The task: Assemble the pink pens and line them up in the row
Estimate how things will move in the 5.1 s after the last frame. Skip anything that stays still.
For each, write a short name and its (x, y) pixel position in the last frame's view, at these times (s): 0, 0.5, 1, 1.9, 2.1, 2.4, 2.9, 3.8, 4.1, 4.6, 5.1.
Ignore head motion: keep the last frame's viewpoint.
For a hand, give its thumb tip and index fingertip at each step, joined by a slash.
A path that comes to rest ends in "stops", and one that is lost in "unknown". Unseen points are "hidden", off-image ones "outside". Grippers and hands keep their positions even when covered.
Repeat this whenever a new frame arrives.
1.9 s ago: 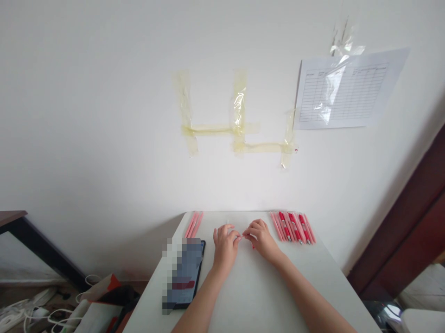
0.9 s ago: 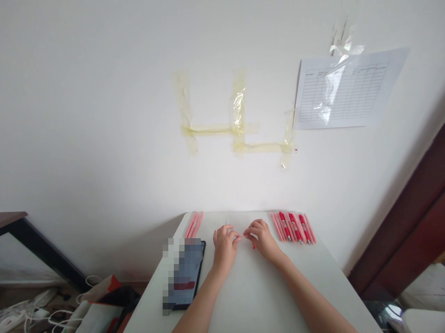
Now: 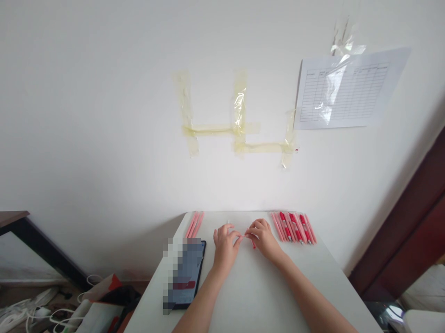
pink pen barrel: (254, 245) (254, 245) (254, 245) (252, 235) (252, 231) (252, 228) (249, 231) (250, 227) (252, 224) stops
left hand: (239, 238)/(241, 238) (240, 237)/(241, 237) (239, 238)/(242, 237) (236, 236)/(239, 236) (236, 235)/(239, 235) (236, 235)/(239, 235) (237, 235)/(240, 236) (237, 237)/(238, 232) (232, 237)/(233, 232) (226, 235)/(225, 236) (227, 234)/(228, 235)
right hand: (247, 234)/(244, 236) (246, 235)/(242, 235) (249, 232)/(244, 228) (256, 232)/(251, 232) (256, 229)/(252, 228) (257, 228)/(253, 226) (253, 230)/(249, 229) (254, 227)/(250, 227) (256, 226)/(253, 226) stops

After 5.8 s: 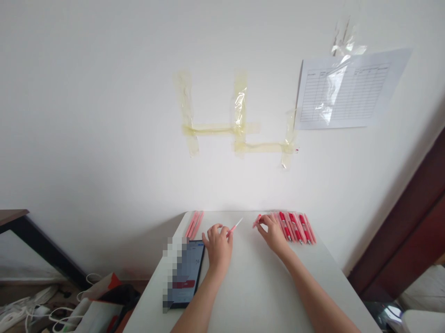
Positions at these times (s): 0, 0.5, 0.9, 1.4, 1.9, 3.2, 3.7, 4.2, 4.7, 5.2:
pink pen barrel: (256, 222) (256, 222) (255, 226) (256, 222) (256, 223) (255, 225) (256, 223) (254, 224) (252, 226) (248, 229)

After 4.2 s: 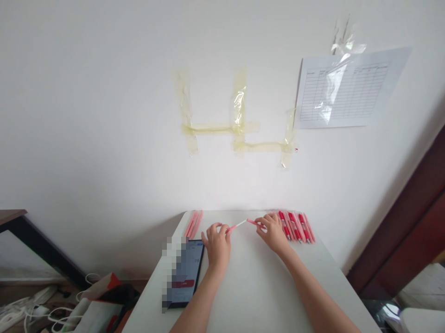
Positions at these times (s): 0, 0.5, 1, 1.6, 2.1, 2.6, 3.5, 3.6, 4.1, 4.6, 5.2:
pink pen barrel: (254, 223) (252, 226) (247, 228) stops
right hand: (259, 226)/(255, 224) (257, 227)/(252, 225) (255, 230)/(249, 227) (253, 230)/(247, 227) (253, 228)/(248, 225) (253, 232)/(250, 225) (251, 230)/(250, 228) (251, 232)/(249, 227) (251, 229)/(251, 230) stops

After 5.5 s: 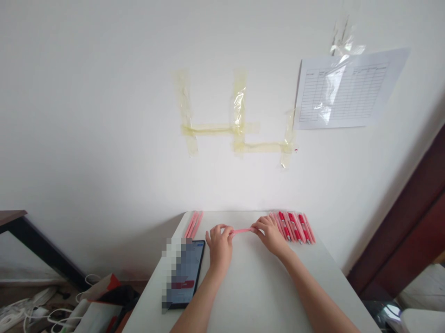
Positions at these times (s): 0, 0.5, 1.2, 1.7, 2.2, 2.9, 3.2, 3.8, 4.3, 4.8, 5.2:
right hand: (252, 229)/(251, 229) (254, 230)/(252, 228) (253, 231)/(250, 225) (252, 229)/(251, 229) (253, 230)/(250, 227) (252, 230)/(250, 230) (252, 229)/(252, 232) (252, 230)/(251, 229) (251, 229)/(251, 232) (251, 228)/(251, 227) (260, 219)/(262, 222)

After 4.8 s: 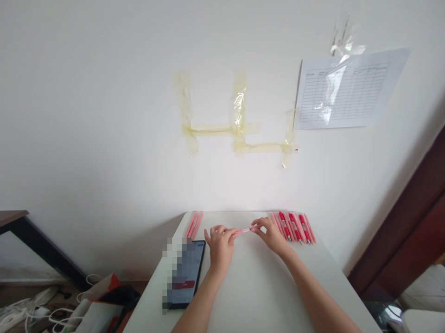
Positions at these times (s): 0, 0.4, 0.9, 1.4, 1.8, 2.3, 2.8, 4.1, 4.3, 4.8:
pink pen barrel: (248, 229) (253, 226) (271, 225) (270, 227) (270, 227) (270, 226) (270, 226) hidden hidden hidden
pink pen tip with white refill: (237, 232) (241, 236) (263, 237) (262, 238) (262, 238) (261, 237) (263, 237) hidden hidden hidden
left hand: (235, 235)/(238, 231) (239, 237)/(242, 235) (242, 247)/(244, 238) stops
right hand: (251, 228)/(251, 227) (260, 219)/(262, 222) (277, 208)/(272, 211) (278, 211)/(277, 219) (277, 212)/(278, 218) (277, 212)/(278, 217) (276, 213)/(271, 209) (285, 210)/(288, 215) stops

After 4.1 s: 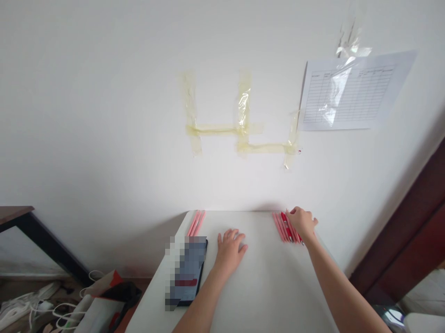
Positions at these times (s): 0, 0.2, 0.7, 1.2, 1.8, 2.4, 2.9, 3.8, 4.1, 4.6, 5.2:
pink pen: (200, 223) (200, 223) (200, 223) (200, 223) (200, 223) (200, 223) (204, 219) (212, 213) (236, 225) (248, 239) (250, 237)
left hand: (244, 246)/(246, 238) (244, 246)/(245, 238) (244, 246)/(245, 238) (244, 246)/(245, 238) (244, 246)/(246, 238) (244, 249)/(246, 239) (205, 221)/(206, 216) (206, 219)/(208, 218) (230, 227)/(231, 229) (246, 237)/(246, 240) (240, 240)/(242, 239)
right hand: (287, 210)/(290, 216) (288, 212)/(290, 216) (288, 213)/(292, 216) (287, 212)/(292, 215) (279, 213)/(281, 207) (255, 237)/(249, 228) (255, 237)/(251, 228) (256, 237)/(251, 229) (258, 237)/(253, 223) (256, 237)/(251, 233) (263, 235)/(256, 232)

